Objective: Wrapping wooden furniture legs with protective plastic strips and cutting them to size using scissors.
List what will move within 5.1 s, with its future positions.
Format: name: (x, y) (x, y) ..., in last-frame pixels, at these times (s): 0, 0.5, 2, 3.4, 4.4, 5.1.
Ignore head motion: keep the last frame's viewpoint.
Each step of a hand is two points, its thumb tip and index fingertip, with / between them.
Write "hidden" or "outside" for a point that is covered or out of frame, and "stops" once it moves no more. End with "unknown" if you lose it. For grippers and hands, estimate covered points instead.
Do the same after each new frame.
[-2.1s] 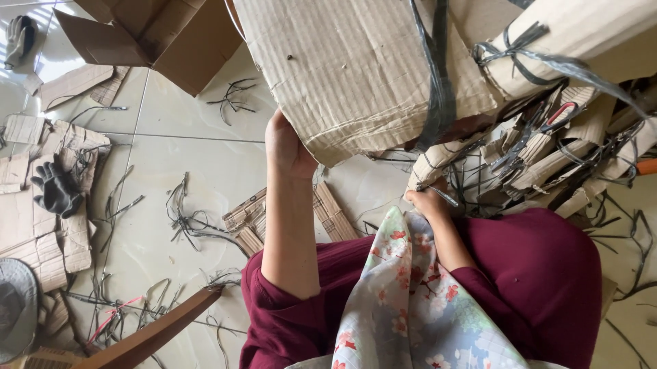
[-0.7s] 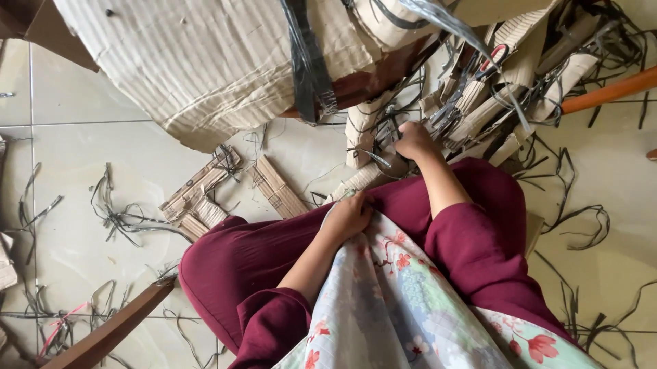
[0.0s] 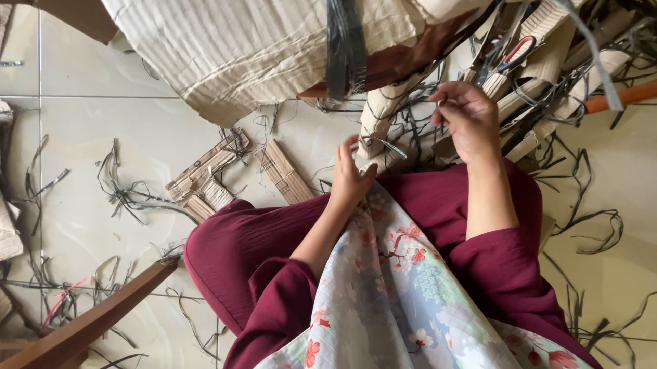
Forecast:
short black plastic strip: (426, 108) (367, 160) (381, 176) (395, 128) (360, 151) (363, 163)
left hand: (374, 167)/(357, 135) (367, 165)/(364, 146) (376, 180)/(374, 148) (325, 128)/(310, 117) (347, 161)/(348, 157) (361, 161)/(368, 151)
right hand: (439, 104)/(440, 87) (366, 162)/(380, 142) (391, 180)/(385, 181) (408, 116)/(406, 113) (378, 132)/(379, 135) (373, 163)/(376, 167)

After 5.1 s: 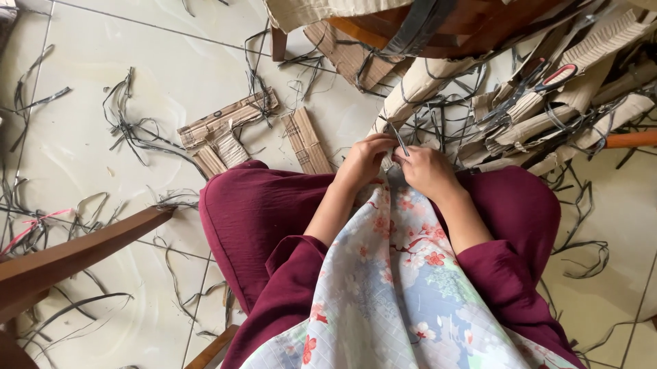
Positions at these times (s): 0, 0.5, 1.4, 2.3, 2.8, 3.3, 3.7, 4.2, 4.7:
short black plastic strip: (390, 155) (393, 145) (383, 146) (380, 157) (386, 152) (384, 141) (382, 139) stops
left hand: (387, 152)/(398, 144) (393, 151)/(392, 150) (377, 142)/(379, 130) (372, 151)/(376, 148) (385, 156)/(388, 169) (352, 132)/(365, 139) (350, 129)/(362, 136) (350, 124)/(362, 132) (356, 128)/(358, 127)
right hand: (401, 156)/(401, 161) (397, 152)/(394, 150) (389, 154)/(387, 154) (386, 165)/(382, 163) (393, 160)/(389, 152) (412, 150)/(412, 150) (414, 150)/(412, 148) (387, 160)/(391, 165) (395, 151)/(402, 154)

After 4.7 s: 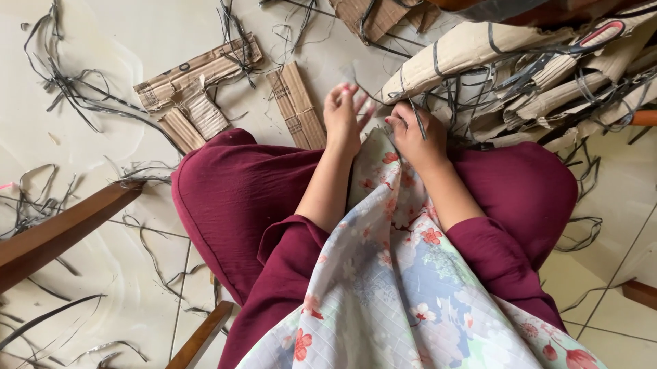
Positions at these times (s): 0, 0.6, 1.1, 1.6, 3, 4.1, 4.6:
left hand: (345, 88)/(346, 87) (381, 101)/(376, 97) (382, 102)/(381, 99) (378, 112)/(386, 101) (371, 93)/(370, 96) (382, 112)/(365, 103) (380, 112)/(357, 101)
right hand: (389, 118)/(396, 122) (394, 124)/(396, 127) (393, 120)/(394, 123) (376, 116)/(380, 123) (385, 106)/(376, 106) (387, 113)/(385, 111) (394, 119)/(388, 110)

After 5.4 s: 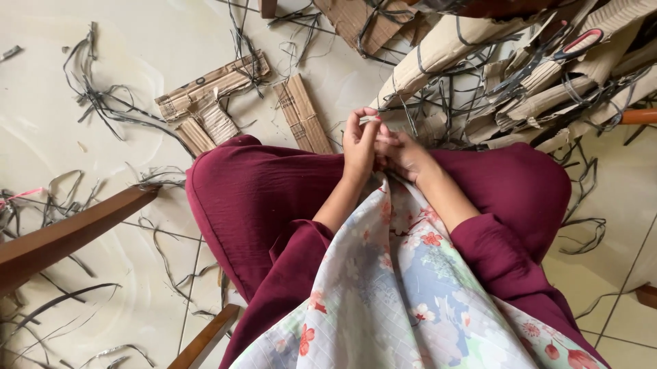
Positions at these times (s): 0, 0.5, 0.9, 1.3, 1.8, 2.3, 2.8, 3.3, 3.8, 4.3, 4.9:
wooden chair wrapped in cardboard: (467, 12) (467, 12) (467, 12) (467, 12) (467, 12) outside outside outside outside outside outside
left hand: (377, 118)/(373, 111) (376, 119)/(377, 113) (380, 120)/(382, 114) (380, 117)/(382, 113) (402, 109)/(402, 96) (473, 20)/(392, 65) outside outside outside outside (346, 105)/(344, 89)
right hand: (372, 142)/(374, 142) (368, 146)/(381, 142) (372, 138)/(383, 142) (372, 135)/(387, 139) (377, 131)/(389, 131) (362, 108)/(386, 92) (330, 103)/(346, 93) (301, 73)/(316, 59) (306, 91)/(318, 73) (269, 89)/(281, 68) (389, 79)/(390, 59)

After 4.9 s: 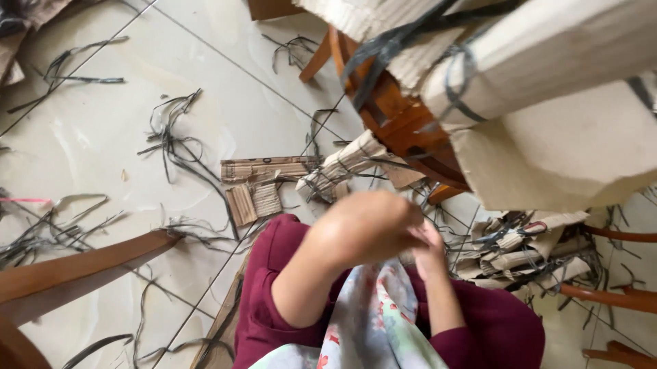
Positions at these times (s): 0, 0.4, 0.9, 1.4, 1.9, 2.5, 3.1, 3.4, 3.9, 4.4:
wooden chair wrapped in cardboard: (483, 108) (510, 106) (531, 114) (447, 87) (404, 70) (360, 72) (340, 81) (336, 78) (345, 70) (366, 78)
long black plastic strip: hidden hidden hidden hidden hidden hidden (398, 229) (385, 231) (450, 221) (464, 241)
left hand: (419, 248)/(415, 235) (458, 211)/(445, 179) (469, 205)/(465, 198) (375, 176)/(373, 159) (330, 157)/(327, 131) (299, 137)/(325, 139) (391, 211)/(388, 200) (389, 211)/(388, 202) (395, 210)/(396, 204) (398, 211)/(402, 209)
right hand: (409, 227)/(411, 213) (520, 213)/(509, 203) (499, 191)/(501, 199) (437, 183)/(442, 194) (394, 198)/(399, 165) (408, 270)/(407, 260) (376, 250)/(379, 230) (367, 248)/(369, 241) (466, 233)/(469, 231) (451, 255)/(463, 248)

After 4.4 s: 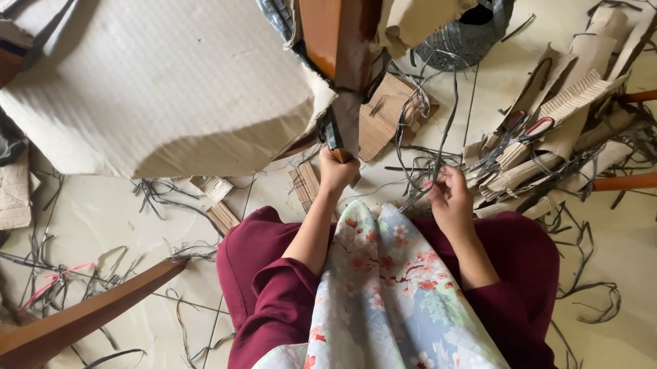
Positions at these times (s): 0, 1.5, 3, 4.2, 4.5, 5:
wooden chair wrapped in cardboard: (185, 82) (195, 94) stops
long black plastic strip: (439, 162) (485, 151) (446, 151) (435, 195) (440, 193) (444, 195)
left hand: (354, 163)/(352, 161) (370, 219)/(364, 221) (402, 220)/(390, 201) (427, 201)/(428, 189) (427, 201)/(428, 187) (439, 206)/(441, 190)
right hand: (429, 183)/(440, 170) (484, 155)/(470, 143) (435, 161)/(429, 144) (447, 201)/(453, 178) (448, 188)/(447, 190) (456, 194)/(447, 193)

